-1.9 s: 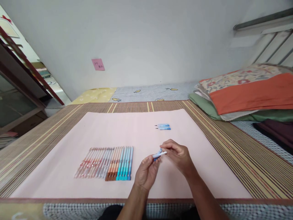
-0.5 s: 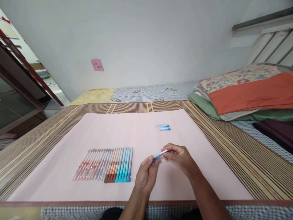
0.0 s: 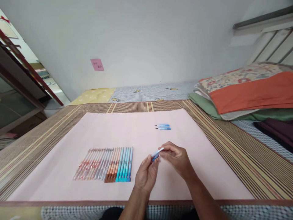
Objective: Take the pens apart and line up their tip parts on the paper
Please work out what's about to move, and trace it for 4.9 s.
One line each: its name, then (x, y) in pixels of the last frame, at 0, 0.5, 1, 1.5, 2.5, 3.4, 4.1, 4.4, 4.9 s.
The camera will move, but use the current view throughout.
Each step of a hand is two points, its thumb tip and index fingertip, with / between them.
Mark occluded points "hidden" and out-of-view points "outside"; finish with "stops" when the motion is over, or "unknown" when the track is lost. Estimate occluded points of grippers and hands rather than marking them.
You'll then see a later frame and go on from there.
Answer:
light blue pen barrel with refill: (157, 153) (155, 153) (148, 149) (147, 150) (151, 153) (153, 156) (157, 154) (159, 151) (158, 154)
blue pen top half: (155, 158) (154, 156) (166, 146) (167, 147) (168, 151) (167, 145) (166, 143) stops
left hand: (152, 155)/(152, 155) (150, 155)/(150, 151) (144, 152)/(144, 152) (143, 151)/(142, 152) (147, 153)/(147, 154) (156, 159)/(151, 157) (158, 157)/(155, 161) stops
right hand: (160, 153)/(159, 151) (154, 155)/(152, 156) (167, 145)/(161, 143) (165, 148)/(161, 146) (162, 153)/(161, 152) (157, 148)/(160, 153) (158, 147)/(160, 152) (160, 150)/(157, 150) (158, 149)/(157, 151)

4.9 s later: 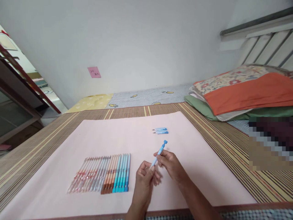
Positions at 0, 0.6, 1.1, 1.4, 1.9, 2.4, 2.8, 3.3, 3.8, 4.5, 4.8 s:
light blue pen barrel with refill: (156, 159) (156, 159) (155, 159) (154, 157) (150, 159) (151, 160) (150, 161) (147, 161) (145, 163) (143, 167) (139, 167)
blue pen top half: (163, 147) (164, 147) (163, 148) (163, 148) (165, 152) (165, 154) (167, 155) (163, 157) (160, 173) (149, 186) (140, 185)
left hand: (154, 164)/(154, 169) (154, 163)/(155, 168) (150, 162)/(154, 166) (151, 162)/(153, 166) (149, 162)/(147, 162) (150, 163)/(148, 163) (149, 163)/(148, 162) (146, 163)/(145, 162) (143, 161)/(143, 164) (109, 161)/(112, 156) (99, 161)/(104, 158)
right hand: (156, 155)/(155, 157) (157, 153)/(155, 156) (155, 154)/(153, 155) (155, 152)/(152, 155) (174, 144)/(161, 147) (169, 146)/(160, 152) (172, 143)/(160, 153) (167, 145)/(157, 153) (152, 164)/(152, 165) (144, 172)/(143, 168) (138, 170)/(137, 159)

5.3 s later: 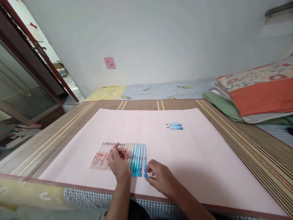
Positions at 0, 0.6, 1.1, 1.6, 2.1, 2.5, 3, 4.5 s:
light blue pen barrel: (176, 126) (176, 126) (176, 126) (176, 126) (176, 126) (173, 127) (174, 131) (177, 136)
blue pen top half: (178, 128) (178, 128) (178, 128) (178, 128) (178, 128) (174, 129) (176, 132) (174, 144)
white pen refill with dark tip: (171, 128) (171, 128) (171, 128) (171, 128) (171, 128) (170, 128) (171, 132) (171, 141)
left hand: (114, 146)/(118, 145) (116, 146)/(120, 145) (118, 146)/(122, 146) (119, 146)/(123, 146) (166, 167)/(169, 163) (174, 171)/(177, 169) (174, 170)/(178, 169) (167, 143)/(165, 144)
right hand: (151, 179)/(148, 175) (144, 178)/(141, 176) (142, 177)/(142, 177) (142, 177)/(142, 178) (176, 140)/(173, 139) (178, 129)/(173, 128) (181, 133)/(176, 129) (179, 139)/(175, 137)

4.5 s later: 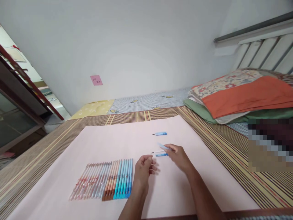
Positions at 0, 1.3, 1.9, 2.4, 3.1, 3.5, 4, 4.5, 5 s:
light blue pen barrel: (163, 147) (144, 155) stops
left hand: (153, 156)/(152, 157) (142, 156)/(143, 157) (143, 156)/(143, 156) (144, 155)/(142, 155) (146, 156)/(144, 154) (145, 155)/(144, 154) (145, 155)/(144, 156) (146, 156)/(144, 153) (147, 155)/(147, 156)
right hand: (165, 149)/(162, 148) (167, 149)/(166, 150) (167, 141)/(166, 145) (166, 143)/(165, 145) (162, 145)/(158, 147) (160, 146)/(157, 150) (158, 148)/(155, 152) (163, 145)/(157, 145) (160, 147)/(155, 150)

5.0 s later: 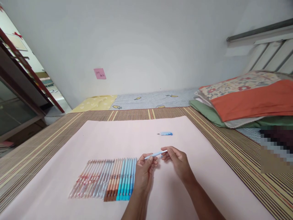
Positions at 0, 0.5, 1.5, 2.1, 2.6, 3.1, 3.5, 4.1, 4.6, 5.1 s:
light blue pen barrel: (154, 155) (155, 155) (156, 157) (156, 157) (157, 159) (160, 158) (161, 158) (156, 154) stops
blue pen top half: (163, 156) (163, 156) (163, 156) (163, 156) (163, 156) (163, 156) (163, 156) (163, 156) (171, 155) (175, 146)
white pen refill with dark tip: (164, 152) (166, 150) (167, 151) (167, 151) (166, 152) (169, 152) (166, 151) (162, 148) stops
left hand: (154, 156)/(152, 156) (156, 158)/(152, 154) (158, 157)/(156, 157) (158, 159)/(155, 156) (160, 160)/(157, 157) (155, 155)/(161, 164) (159, 159)/(159, 164) (154, 157)/(153, 159) stops
right hand: (167, 147)/(161, 150) (171, 145)/(169, 148) (173, 145)/(169, 147) (172, 146)/(167, 147) (170, 148)/(165, 150) (173, 146)/(168, 150) (167, 149)/(163, 154) (175, 149)/(171, 146) (172, 157)/(170, 157) (175, 148)/(174, 147)

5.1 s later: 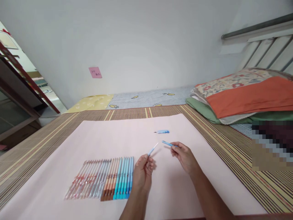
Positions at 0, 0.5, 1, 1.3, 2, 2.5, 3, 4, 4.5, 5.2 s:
light blue pen barrel: (151, 152) (153, 153) (154, 156) (155, 155) (157, 155) (158, 155) (156, 158) (157, 153) (154, 156) (156, 155)
left hand: (149, 154)/(149, 157) (150, 154)/(150, 158) (154, 155)/(152, 157) (153, 154)/(153, 160) (155, 155)/(154, 161) (155, 155)/(154, 162) (160, 159)/(156, 159) (154, 156)/(152, 161) (156, 157)/(153, 159) (156, 156)/(160, 160)
right hand: (172, 145)/(171, 145) (174, 146)/(172, 145) (173, 146)/(170, 146) (169, 148)/(166, 148) (168, 149)/(167, 148) (162, 150)/(160, 150) (161, 147)/(162, 154) (162, 148)/(158, 148) (159, 151)/(156, 150) (161, 150)/(157, 151)

